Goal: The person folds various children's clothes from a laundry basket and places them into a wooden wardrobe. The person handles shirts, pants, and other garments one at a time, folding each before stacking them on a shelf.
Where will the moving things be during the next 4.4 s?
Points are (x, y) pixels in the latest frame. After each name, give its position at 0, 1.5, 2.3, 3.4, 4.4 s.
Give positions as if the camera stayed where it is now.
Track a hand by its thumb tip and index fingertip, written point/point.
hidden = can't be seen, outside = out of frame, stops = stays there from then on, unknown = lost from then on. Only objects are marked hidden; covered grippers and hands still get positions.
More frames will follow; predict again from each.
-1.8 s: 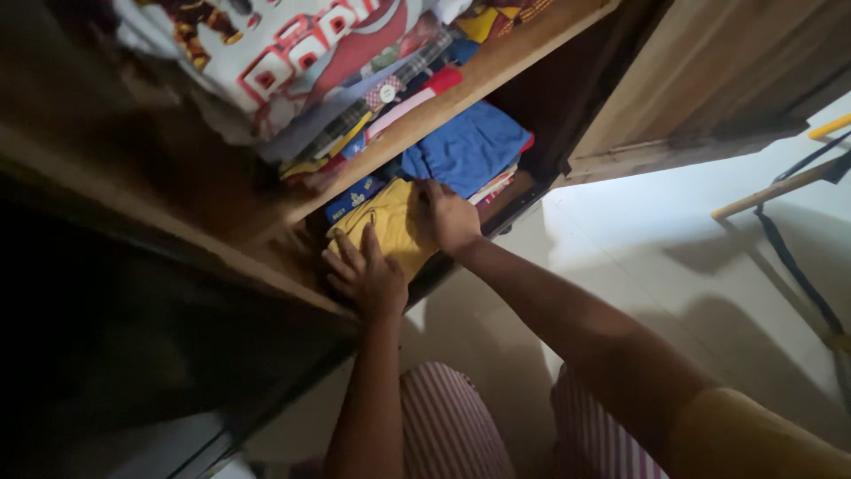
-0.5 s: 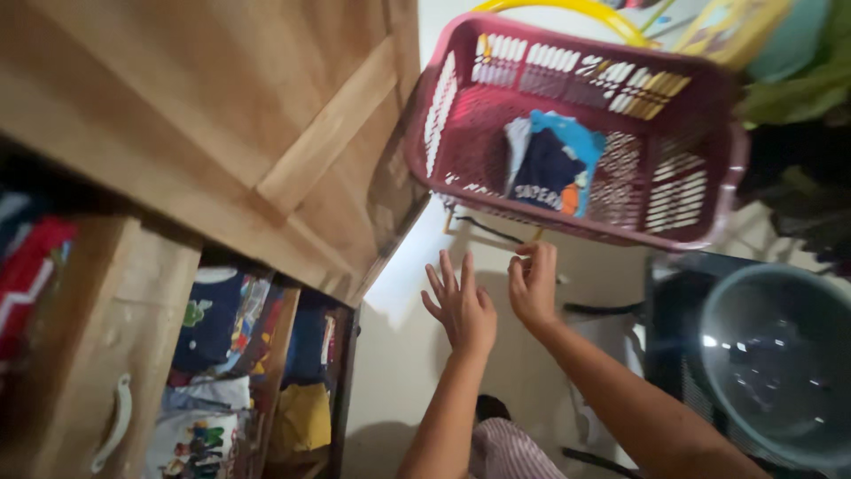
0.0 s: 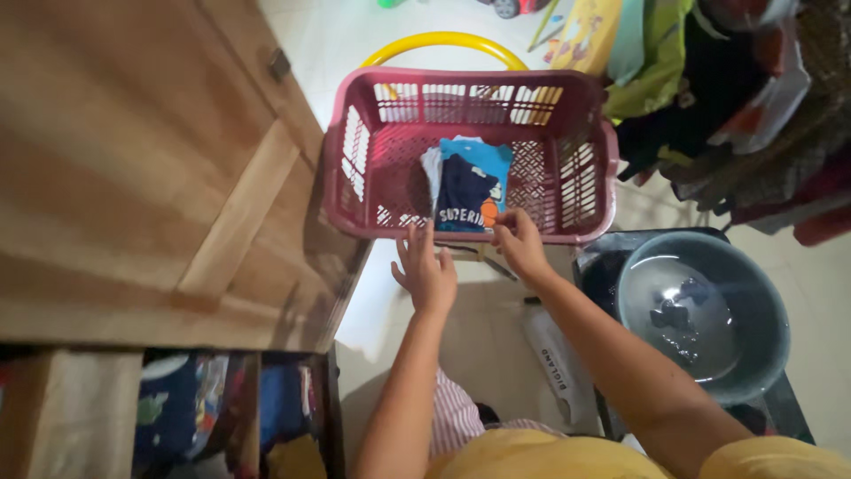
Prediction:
folded clothes stack with navy SUPERIOR shirt on top: (471, 188) (464, 158) (455, 207) (442, 185) (162, 369)
left hand: (445, 252)/(429, 222) (451, 167)/(441, 159) (446, 229)/(439, 240) (414, 170)/(428, 164) (61, 408)/(121, 332)
right hand: (497, 226)/(497, 220) (481, 165)/(485, 163) (478, 233)/(482, 240) (481, 186)/(473, 177) (231, 345)/(189, 273)

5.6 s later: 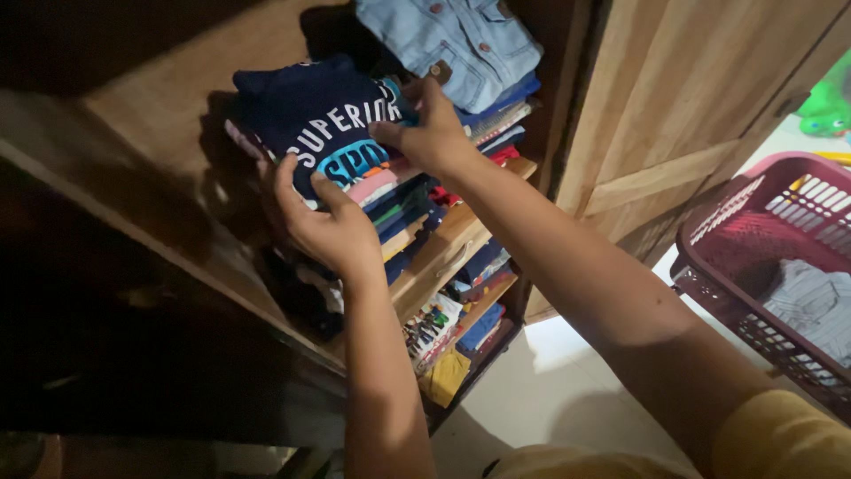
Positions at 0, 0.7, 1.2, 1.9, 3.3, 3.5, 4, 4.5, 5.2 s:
folded clothes stack with navy SUPERIOR shirt on top: (326, 128) (301, 140) (324, 119) (335, 96) hidden hidden hidden hidden hidden
folded clothes stack with striped collared shirt on top: (814, 306) (814, 306) (814, 306) (814, 306) (814, 306) (814, 306) (728, 343) (774, 334) (741, 338)
left hand: (315, 179)/(292, 156) (278, 253)/(271, 260) (313, 231)/(289, 231) (555, 234)/(532, 195) outside (819, 296)/(797, 279) (707, 348)/(678, 334) (733, 332)/(731, 340) (707, 347)/(694, 347)
right hand: (373, 128)/(403, 96) (349, 149)/(351, 114) (374, 113)/(377, 86) (606, 150)/(578, 144) outside outside (742, 383)/(766, 412) (798, 356)/(783, 366) (743, 368)/(752, 394)

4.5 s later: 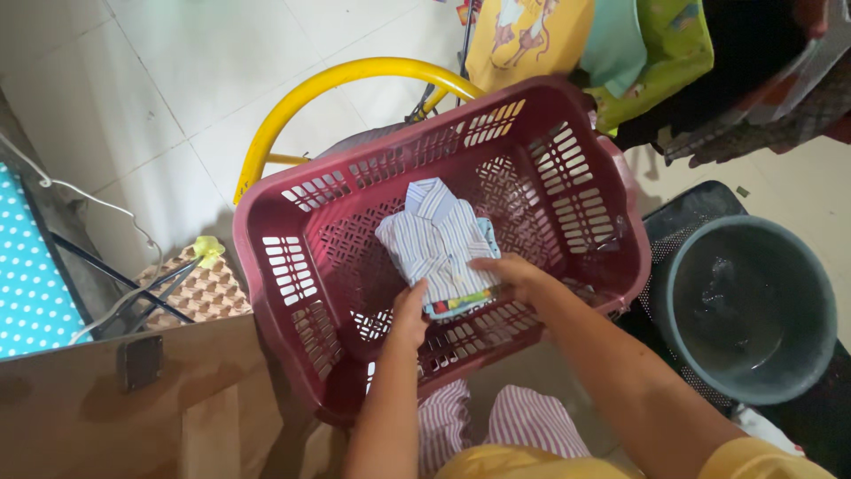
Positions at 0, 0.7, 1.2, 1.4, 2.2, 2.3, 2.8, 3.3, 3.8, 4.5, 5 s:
folded clothes stack with striped collared shirt on top: (439, 247) (429, 253) (427, 248) (436, 253) outside outside outside outside outside outside outside
left hand: (423, 281)/(430, 280) (429, 301)/(424, 304) (411, 291)/(415, 293) (407, 288)/(422, 285) outside/(483, 450) outside outside outside outside outside outside
right hand: (471, 265)/(473, 270) (460, 286)/(483, 278) (461, 265)/(453, 264) (464, 265)/(451, 254) outside/(579, 432) outside outside outside outside outside outside

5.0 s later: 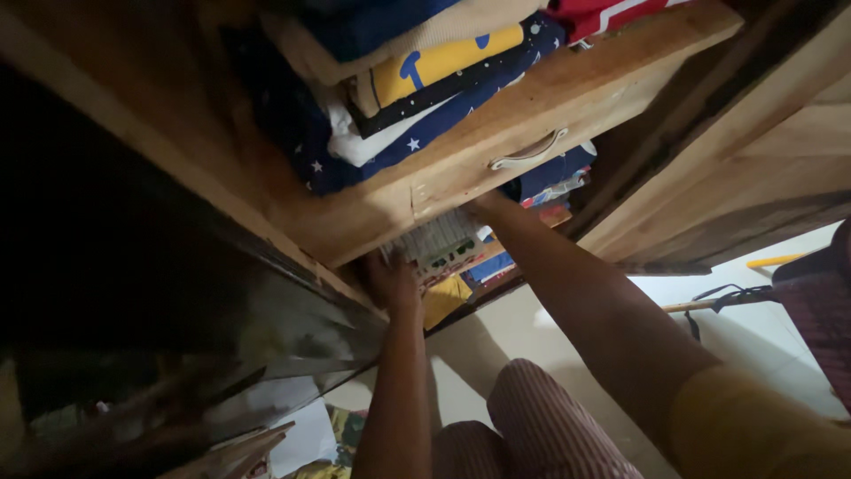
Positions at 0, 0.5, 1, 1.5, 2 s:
folded clothes stack with striped collared shirt on top: (433, 239) (434, 249) (461, 253) stops
left hand: (399, 248)/(376, 232) (417, 273)/(375, 269) (533, 308)/(497, 267) outside/(663, 421) outside/(755, 465)
right hand: (439, 179)/(437, 162) (471, 211)/(469, 185) (615, 285)/(618, 272) outside outside

